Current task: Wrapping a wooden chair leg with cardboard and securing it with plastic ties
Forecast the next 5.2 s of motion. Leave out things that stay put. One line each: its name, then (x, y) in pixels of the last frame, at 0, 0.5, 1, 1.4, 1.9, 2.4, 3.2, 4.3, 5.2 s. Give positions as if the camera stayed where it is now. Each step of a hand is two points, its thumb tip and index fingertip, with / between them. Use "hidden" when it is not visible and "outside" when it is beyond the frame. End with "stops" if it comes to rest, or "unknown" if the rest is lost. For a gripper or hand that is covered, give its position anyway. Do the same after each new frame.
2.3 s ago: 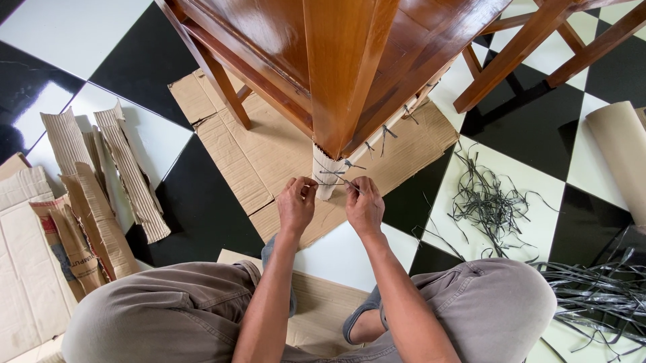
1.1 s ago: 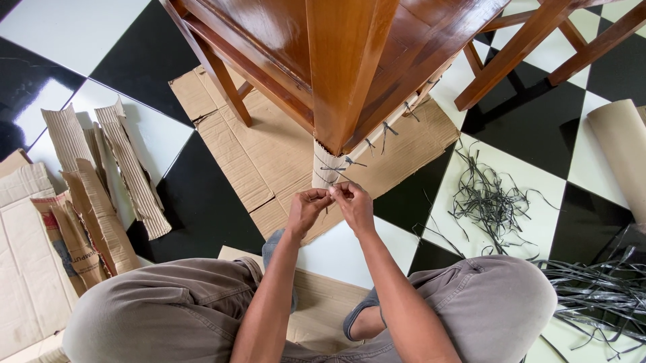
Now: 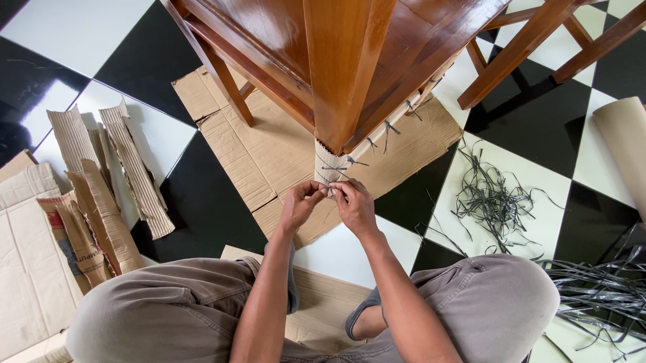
black plastic tie: (329, 188) (329, 184) (332, 183) (331, 183) (329, 183) (332, 185) (331, 185) (341, 182) (347, 188)
left hand: (327, 194)/(327, 190) (320, 183)/(327, 187) (329, 188)/(331, 189) (330, 186)/(332, 189) (329, 187)/(330, 192) (328, 187)/(329, 184) (327, 190)/(328, 187) (327, 184)/(326, 183) (340, 194)/(339, 201)
right hand: (333, 189)/(329, 185) (331, 189)/(331, 187) (334, 189)/(335, 186) (336, 189)/(331, 186) (333, 192)/(329, 188) (335, 192)/(333, 188) (336, 192)/(334, 188) (348, 186)/(355, 184) (356, 204)/(359, 205)

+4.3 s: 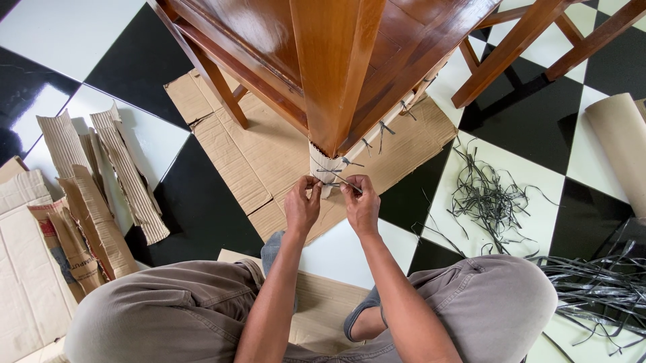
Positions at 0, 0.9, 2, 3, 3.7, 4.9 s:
black plastic tie: hidden hidden (454, 223) (383, 213) (374, 216) (342, 198)
left hand: (319, 184)/(318, 184) (333, 194)/(332, 202) (380, 249)/(375, 250) (379, 209)/(381, 210) (367, 217)/(368, 225) (303, 193)/(305, 197)
right hand: (340, 186)/(347, 184) (349, 204)/(352, 205) (443, 235)/(448, 229) (384, 221)/(384, 218) (381, 217)/(381, 218) (366, 212)/(366, 217)

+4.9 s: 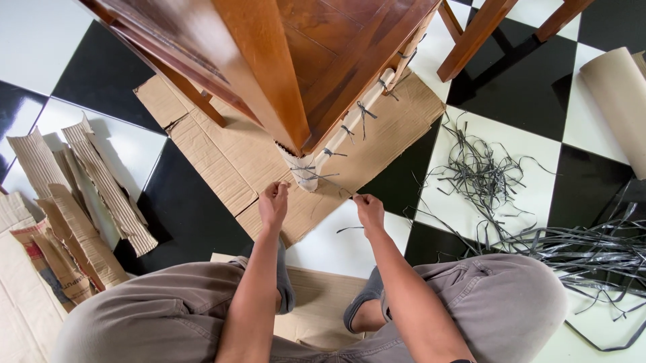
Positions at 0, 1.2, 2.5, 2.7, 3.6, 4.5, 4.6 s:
black plastic tie: (328, 185) (312, 182) (311, 191) stops
left hand: (285, 184)/(289, 187) (292, 182)/(295, 178) (314, 191)/(313, 193) (315, 195)/(312, 195) (309, 196)/(307, 189) (302, 183)/(307, 186) (305, 185)/(307, 187)
right hand: (355, 197)/(355, 202) (328, 180)/(329, 184) (313, 200)/(314, 199) (316, 189)/(317, 187) (311, 189)/(312, 188) stops

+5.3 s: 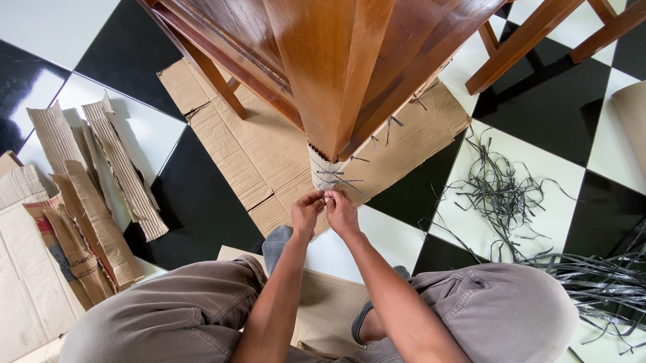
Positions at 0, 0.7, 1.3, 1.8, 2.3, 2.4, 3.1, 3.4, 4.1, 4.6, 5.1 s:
left hand: (323, 203)/(322, 193) (317, 200)/(316, 199) (308, 196)/(308, 197) (312, 195)/(312, 196) (311, 195)/(310, 194) (311, 193)/(310, 194) (327, 201)/(326, 202) (326, 204)/(326, 203) (324, 207)/(323, 202) (322, 199)/(322, 198) (319, 192)/(321, 197)
right hand: (327, 200)/(325, 197) (333, 197)/(333, 196) (332, 197)/(333, 197) (338, 198)/(339, 197) (337, 199)/(338, 198) (336, 199)/(338, 199) (326, 205)/(323, 205) (327, 195)/(327, 197) stops

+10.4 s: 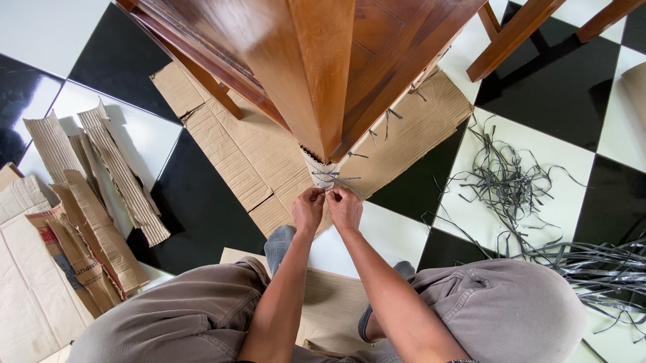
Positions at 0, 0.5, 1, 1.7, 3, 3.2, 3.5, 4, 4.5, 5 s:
wooden chair: (308, 67) (308, 67) (308, 67) (308, 67) (290, 31) (284, 29) (286, 30) (341, 8) (380, 3) (377, 16)
black plastic tie: (325, 190) (323, 193) (320, 197) (304, 214) (304, 214) (304, 214) (304, 214) (304, 214) (304, 214) hidden
left hand: (322, 198)/(323, 193) (325, 195)/(325, 195) (322, 195)/(321, 195) (268, 139)/(271, 142) outside outside outside (142, 36)/(169, 50) (257, 93)/(247, 105) (265, 100)/(255, 107)
right hand: (330, 194)/(331, 194) (321, 205)/(319, 206) (323, 209)/(320, 212) (365, 171)/(364, 174) (319, 174)/(322, 125) (322, 183)/(331, 121) (355, 150)/(358, 88) (503, 53)/(478, 73) (492, 42)/(505, 40) (451, 61)/(488, 44)

